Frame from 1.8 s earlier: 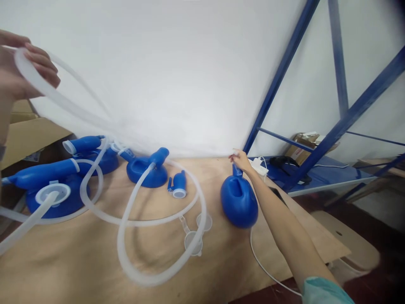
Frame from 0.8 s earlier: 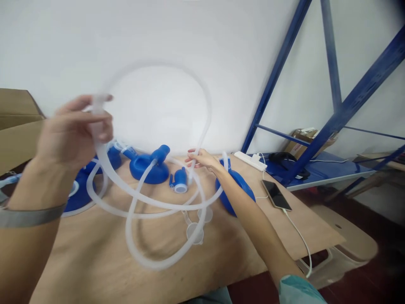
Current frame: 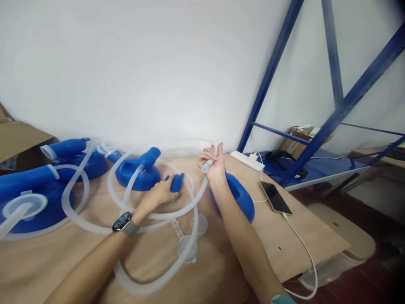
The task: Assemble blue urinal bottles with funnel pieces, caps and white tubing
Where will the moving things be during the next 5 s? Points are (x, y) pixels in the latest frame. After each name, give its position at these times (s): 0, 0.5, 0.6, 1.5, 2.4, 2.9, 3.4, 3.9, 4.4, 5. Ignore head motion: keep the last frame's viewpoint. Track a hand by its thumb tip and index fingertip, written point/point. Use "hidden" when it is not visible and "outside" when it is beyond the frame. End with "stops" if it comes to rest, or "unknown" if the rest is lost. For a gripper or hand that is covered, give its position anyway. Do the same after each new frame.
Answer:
blue funnel piece with handle: (177, 183) (169, 174) (172, 172) (177, 176) (167, 177) (175, 181) (155, 163) (151, 164) stops
white corrugated tube: (115, 173) (192, 137) (196, 137) (196, 142) (204, 147) (204, 150) (214, 145) (211, 149) (209, 147) (210, 145)
left hand: (177, 192)/(173, 174) (163, 185)/(172, 165) (164, 183)/(175, 164) (171, 187)/(179, 177) (166, 184)/(169, 174) (183, 182)/(176, 168) (166, 172)/(155, 150) (159, 174)/(152, 151) (157, 171)/(150, 146) (157, 171)/(150, 147)
right hand: (219, 138)/(214, 147) (236, 136)/(237, 140) (237, 136)/(238, 142) (236, 131)/(235, 139) (231, 130)/(226, 162) (233, 130)/(227, 162) (194, 148)/(188, 148) (191, 161)/(185, 165) (176, 161)/(174, 166) (180, 158)/(177, 162)

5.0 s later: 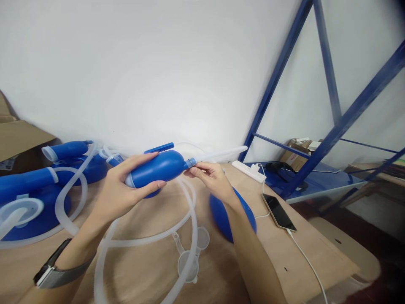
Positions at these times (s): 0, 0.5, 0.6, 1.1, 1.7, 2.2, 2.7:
blue funnel piece with handle: (158, 170) (159, 170) (161, 170) (155, 164) (164, 171) (174, 178) (209, 199)
white corrugated tube: (218, 156) (218, 160) (218, 161) (212, 161) (214, 168) (213, 183) (183, 154)
translucent cap with strap: (188, 266) (188, 266) (188, 266) (188, 266) (181, 269) (198, 252) (201, 258)
left hand: (164, 180)/(158, 155) (162, 181)/(160, 155) (161, 181)/(163, 159) (158, 172)/(150, 150) (167, 180)/(153, 153) (177, 184)/(167, 165) (207, 189)/(198, 196)
right hand: (187, 168)/(183, 171) (188, 166)/(184, 176) (189, 167)/(186, 177) (189, 190)/(186, 196) (186, 276)/(182, 227) (208, 249)/(201, 215) (228, 217)/(240, 194)

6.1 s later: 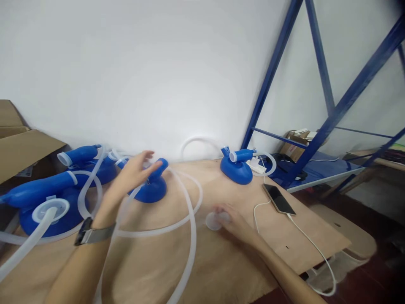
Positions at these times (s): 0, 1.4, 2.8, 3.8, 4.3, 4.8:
blue urinal bottle: (148, 188) (151, 200) (153, 194) stops
blue funnel piece with handle: (156, 169) (151, 179) (154, 178) (157, 180) (153, 176) (154, 173)
translucent cap with strap: (224, 219) (165, 176) (167, 177) (170, 181) (167, 177) (167, 170)
right hand: (215, 218)/(210, 209) (159, 183)/(158, 164) (164, 172)/(160, 162) (165, 183)/(162, 178) (167, 175)/(161, 173) (164, 178)/(164, 168)

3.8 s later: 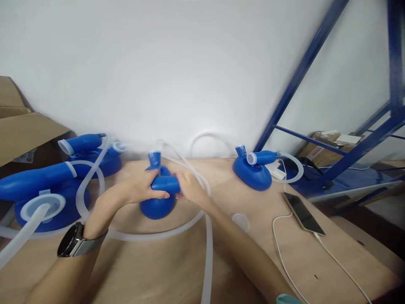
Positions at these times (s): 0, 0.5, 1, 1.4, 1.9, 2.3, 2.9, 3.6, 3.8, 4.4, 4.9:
blue urinal bottle: (158, 203) (158, 203) (158, 203) (158, 203) (158, 203) (158, 203) (163, 197) (163, 192) (174, 169) (239, 158) (240, 181)
blue funnel piece with handle: (165, 184) (161, 179) (162, 175) (162, 174) (162, 174) (165, 176) (167, 173) (155, 177) (155, 150) (250, 141) (253, 164)
white corrugated tube: (207, 287) (207, 287) (207, 287) (207, 287) (207, 287) (207, 287) (207, 287) outside outside outside (206, 287)
translucent cap with strap: (180, 183) (176, 178) (176, 170) (176, 168) (176, 168) (180, 170) (181, 169) (170, 168) (175, 136) (266, 134) (267, 160)
translucent cap with strap: (240, 223) (240, 223) (240, 223) (240, 223) (240, 223) (240, 223) (240, 223) (240, 232) (241, 231) (270, 249) outside
left hand: (170, 193)/(161, 180) (162, 180)/(157, 178) (164, 172)/(159, 175) (165, 171)/(160, 174) (166, 170)/(163, 172) (167, 171)/(165, 170) (168, 178)/(166, 169) (152, 176)/(154, 167) (152, 155)/(150, 145) (248, 145)/(238, 135) (253, 164)/(244, 163)
right hand: (173, 183)/(170, 177) (176, 174)/(168, 171) (171, 177)/(172, 165) (170, 176)/(171, 169) (172, 177)/(170, 173) (172, 181)/(172, 175) (176, 178)/(172, 174) (233, 235)/(227, 216) (231, 235)/(226, 220) (253, 241)/(245, 239) (364, 303)/(331, 281)

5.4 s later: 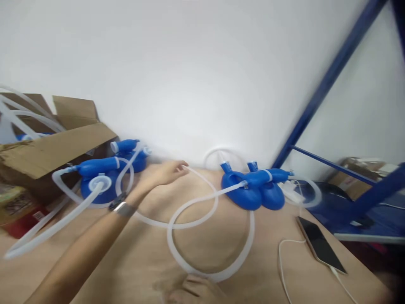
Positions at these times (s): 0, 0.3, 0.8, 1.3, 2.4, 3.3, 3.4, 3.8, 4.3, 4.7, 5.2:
translucent cap with strap: (177, 289) (191, 258) (152, 278) (168, 175) (164, 185) (164, 186) (163, 185) (166, 186) (164, 186) (164, 185) (163, 182)
blue funnel piece with handle: (98, 165) (98, 165) (111, 166) (145, 182) (153, 185) (149, 187) (148, 185) (152, 187) (151, 187) (151, 186) (148, 183)
white corrugated tube: (16, 252) (16, 252) (16, 252) (32, 291) (50, 286) (30, 293) (31, 294) (41, 291) (34, 295) stops
left hand: (191, 170)/(190, 167) (101, 153)/(98, 152) (122, 169)/(112, 163) (152, 186)/(148, 174) (163, 189)/(157, 179) (155, 190)/(154, 178) (155, 190)/(154, 178) (158, 191)/(155, 179) (157, 190)/(154, 180) (156, 189)/(153, 181) (151, 185)/(151, 177)
right hand: outside/(164, 299) (202, 266)/(181, 255) (143, 292)/(141, 275) (167, 173)/(168, 171) (166, 177)/(162, 170) (150, 204)/(170, 166) (160, 198)/(161, 174) (169, 186)/(167, 171) (155, 198)/(155, 179) (159, 180)/(161, 172) (164, 193)/(163, 192)

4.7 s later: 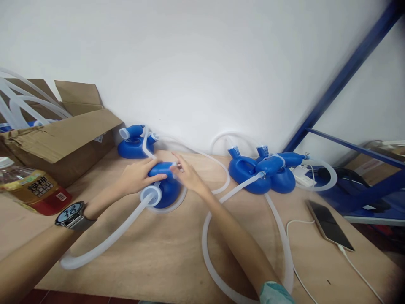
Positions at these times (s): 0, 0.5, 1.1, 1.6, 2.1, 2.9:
white corrugated tube: (69, 263) (68, 263) (73, 262) (73, 260) (80, 259) (84, 256)
right hand: (169, 164)/(169, 157) (173, 177)/(172, 177) (169, 178)/(169, 169) (171, 174)/(171, 171) (173, 176)/(173, 170) (172, 177)/(172, 174)

